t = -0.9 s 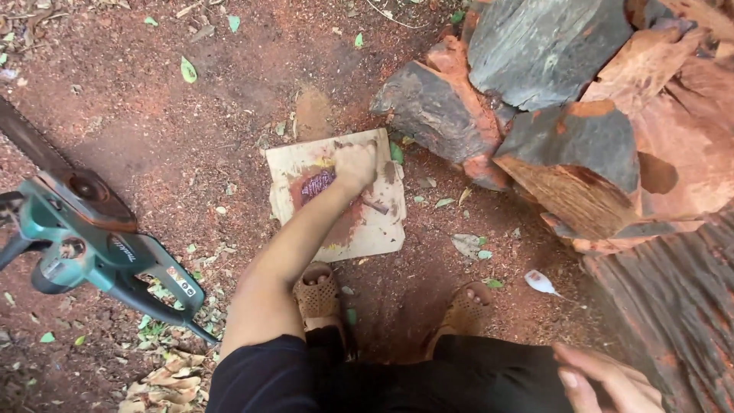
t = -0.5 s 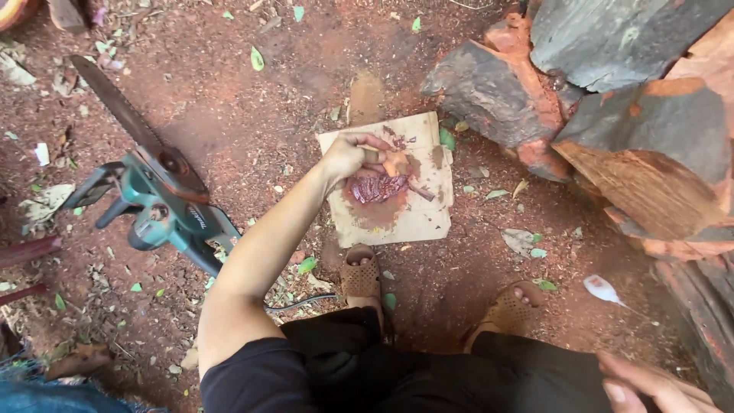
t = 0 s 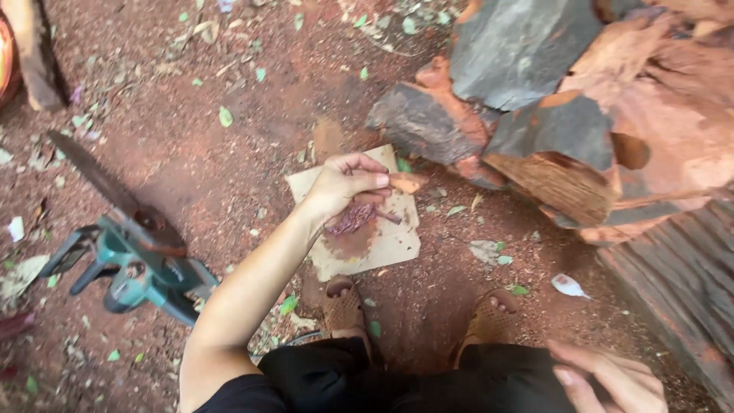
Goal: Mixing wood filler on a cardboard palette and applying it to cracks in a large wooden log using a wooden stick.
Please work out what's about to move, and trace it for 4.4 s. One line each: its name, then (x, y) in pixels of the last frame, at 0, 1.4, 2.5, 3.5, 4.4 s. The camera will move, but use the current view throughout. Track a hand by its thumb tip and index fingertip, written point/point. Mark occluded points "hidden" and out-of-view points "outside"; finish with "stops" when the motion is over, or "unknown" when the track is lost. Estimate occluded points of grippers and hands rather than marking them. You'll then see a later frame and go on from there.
small reddish wood wedge: (405, 182) (496, 118) (488, 126) (488, 121) (481, 110)
left hand: (384, 176)/(385, 171) (494, 121)/(496, 114) (470, 111)/(476, 117) (476, 137)/(477, 128) (459, 105)/(471, 97)
right hand: (555, 374)/(558, 351) (555, 389)/(552, 358) (551, 391)/(546, 360) (549, 389)/(543, 355) (550, 384)/(544, 350)

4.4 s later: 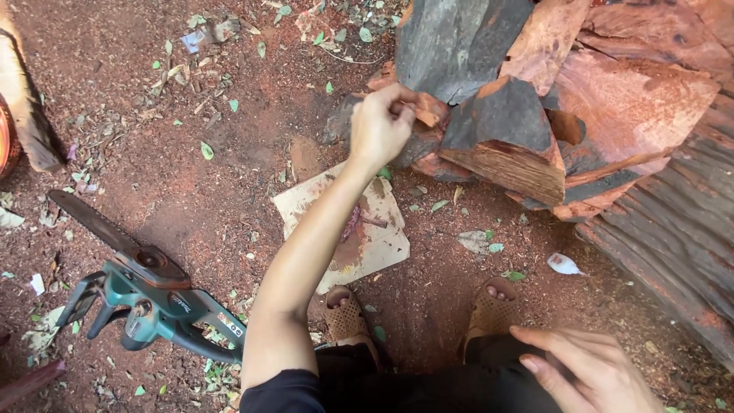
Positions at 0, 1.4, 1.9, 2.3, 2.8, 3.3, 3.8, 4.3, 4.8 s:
small reddish wood wedge: (428, 111) (441, 118) (437, 122) (437, 122) (437, 122) (437, 122) (437, 122) hidden hidden
wooden mixing stick: (375, 221) (375, 221) (375, 221) (375, 221) (378, 233) (390, 225) (380, 233) (371, 233) (365, 211)
left hand: (403, 110)/(412, 101) (423, 119)/(428, 113) (353, 137)/(346, 126) (274, 277)/(272, 275) (320, 279)/(316, 278) (332, 278)/(328, 280) (330, 277)/(328, 277) (333, 276)/(331, 278) (339, 278)/(336, 281)
right hand: (526, 369)/(517, 336) (531, 369)/(524, 339) (533, 353)/(529, 324) (418, 258)/(421, 249) (388, 239)/(393, 234) (407, 227)/(407, 222) (391, 240)/(393, 237) (382, 234)/(380, 230) (379, 211)/(375, 209)

